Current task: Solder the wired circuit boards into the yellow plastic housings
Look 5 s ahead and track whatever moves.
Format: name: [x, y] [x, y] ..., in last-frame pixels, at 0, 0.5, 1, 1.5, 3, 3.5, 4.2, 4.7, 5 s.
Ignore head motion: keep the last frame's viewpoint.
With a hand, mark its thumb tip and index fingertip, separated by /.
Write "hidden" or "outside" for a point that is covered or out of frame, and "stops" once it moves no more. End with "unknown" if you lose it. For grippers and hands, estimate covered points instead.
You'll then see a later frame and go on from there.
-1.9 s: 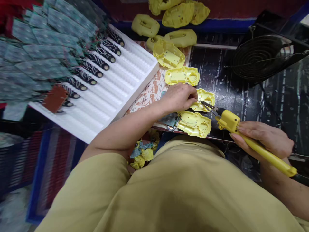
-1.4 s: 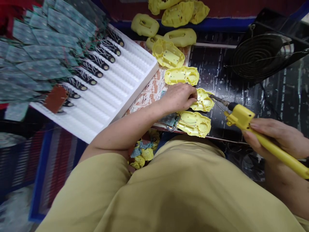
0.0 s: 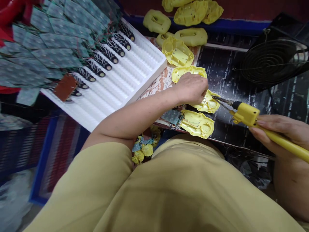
yellow soldering gun: [247, 115] [258, 98] [240, 78] [224, 61] [231, 86] [224, 91] [222, 92] [225, 95] [217, 98]
green wired circuit board: [65, 87] [65, 87] [65, 87] hidden [180, 112] [183, 126] [179, 126] [185, 125] [182, 131]
left hand: [197, 97]/[201, 98] [186, 81]/[190, 82] [153, 83]/[164, 88] outside/[27, 71] [187, 100]/[193, 96] [193, 125]/[201, 122] [190, 127]/[189, 116] [187, 117]/[185, 120] [206, 121]/[197, 116]
right hand: [246, 126]/[251, 127] [234, 119]/[238, 107] unknown

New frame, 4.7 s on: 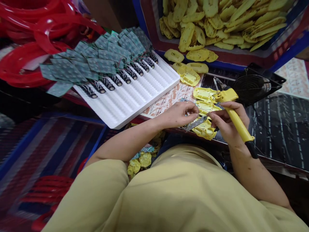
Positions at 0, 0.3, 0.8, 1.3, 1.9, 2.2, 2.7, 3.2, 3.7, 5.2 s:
yellow soldering gun: [228, 96] [223, 99] [222, 98] [243, 84] [233, 88] [252, 104] [232, 118] [232, 118] [239, 117] [242, 113]
green wired circuit board: [196, 123] [194, 125] [194, 124] [182, 95] hidden hidden hidden hidden hidden hidden
left hand: [198, 116]/[195, 119] [217, 113]/[206, 114] [220, 112]/[207, 115] [206, 86]/[198, 90] [206, 99]/[207, 101] [205, 102]/[206, 104] [205, 102]/[205, 104] [205, 103]/[207, 104] [205, 102]/[206, 104] [207, 100]/[208, 102]
right hand: [206, 115]/[219, 107] [203, 119]/[215, 109] [202, 118]/[214, 109] [219, 106]/[225, 97] [217, 108]/[219, 103] [245, 121]/[259, 98] [230, 126]/[235, 127] [228, 126]/[233, 127] [236, 126]/[243, 123] [235, 121]/[243, 125]

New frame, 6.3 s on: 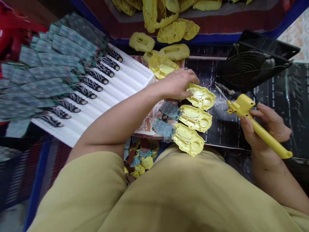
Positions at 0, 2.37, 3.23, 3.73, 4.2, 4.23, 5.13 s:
yellow soldering gun: [243, 105] hidden hidden hidden [274, 105] [275, 105] [226, 103]
yellow plastic housing: [171, 32] [171, 32] [171, 32] [185, 62] [198, 92] [201, 99] [200, 131]
yellow plastic housing: [190, 29] [190, 29] [190, 29] [190, 29] [195, 55] [196, 57] [206, 108]
yellow plastic housing: [164, 66] [164, 66] [164, 66] [164, 66] [164, 66] [164, 66] [175, 82]
left hand: [191, 95]/[199, 88] [134, 165]/[127, 158] [151, 117]/[161, 106] [187, 46]/[186, 25] [192, 100]/[195, 92] [196, 109]/[198, 97] [165, 84]/[168, 67]

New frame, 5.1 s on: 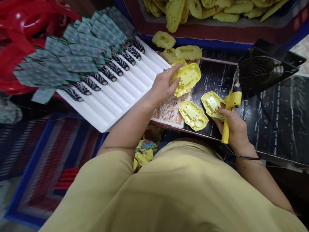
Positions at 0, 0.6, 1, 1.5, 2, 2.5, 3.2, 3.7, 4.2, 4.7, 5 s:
yellow soldering gun: [233, 100] [255, 107] [254, 108] [241, 107] [225, 111] [244, 106] [239, 110] [239, 113] [239, 115] [232, 130] [229, 138]
yellow plastic housing: [213, 104] [207, 108] [207, 108] [207, 108] [207, 106] [205, 103] stops
yellow plastic housing: [188, 77] [214, 86] [221, 88] [197, 85] stops
green wired circuit board: hidden hidden hidden hidden hidden hidden hidden [100, 75] [128, 87] [154, 99] [170, 106]
left hand: [179, 77]/[184, 63] [213, 80]/[210, 82] [221, 89]/[216, 86] [209, 108]/[215, 94] [213, 100]/[212, 87] [109, 55]/[109, 57] [108, 65]/[109, 72] [101, 60]/[108, 61] [185, 111]/[187, 112] [192, 114]/[193, 116] [192, 115]/[193, 117]
right hand: [213, 118]/[213, 111] [222, 119]/[226, 118] [223, 119]/[225, 117] [206, 128]/[216, 121] [202, 129]/[208, 121] [219, 124]/[226, 112] [219, 130]/[224, 116] unknown

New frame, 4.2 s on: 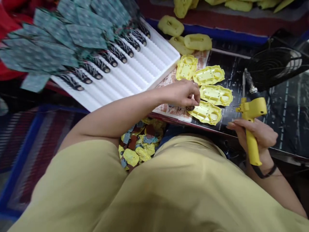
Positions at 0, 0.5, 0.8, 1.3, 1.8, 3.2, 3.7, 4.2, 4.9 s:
yellow soldering gun: [254, 108] [244, 124] [239, 131] [236, 131] [243, 129] [232, 136] [237, 114] [243, 90] [229, 79]
green wired circuit board: [130, 76] [161, 91] [178, 99] hidden hidden [179, 97] [187, 102] stops
left hand: [194, 104]/[195, 105] [200, 108]/[201, 110] [200, 109]/[200, 111] [201, 109]/[200, 111] [201, 109]/[200, 111] [201, 111]/[199, 114] [203, 112]/[202, 117] [181, 88]/[185, 93] [107, 49]/[108, 53]

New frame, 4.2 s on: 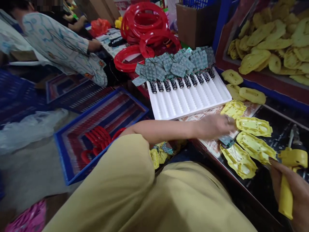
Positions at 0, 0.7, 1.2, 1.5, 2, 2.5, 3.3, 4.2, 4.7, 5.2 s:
yellow soldering gun: [294, 158] [278, 139] [285, 145] [287, 148] outside [302, 203] [298, 198] [287, 197] [303, 206] outside
yellow plastic housing: [256, 148] [253, 145] [256, 148] [256, 150] [250, 154] stops
green wired circuit board: hidden hidden hidden [192, 66] hidden hidden hidden hidden hidden [224, 127]
left hand: [222, 123]/[223, 128] [183, 78]/[180, 79] [196, 73]/[192, 72] [204, 63]/[196, 67] [249, 140]/[248, 140] [244, 144]/[244, 147] [245, 145]/[245, 148] [243, 148]/[241, 149] [243, 149]/[241, 149] [237, 160]/[247, 153]
right hand: [266, 169]/[267, 158] [258, 155]/[261, 149] [257, 159]/[262, 152] [259, 160]/[264, 153] [281, 181]/[284, 175] [293, 210]/outside [288, 207]/[306, 216] [278, 203]/[297, 220] [293, 216]/outside [284, 190]/[284, 180]

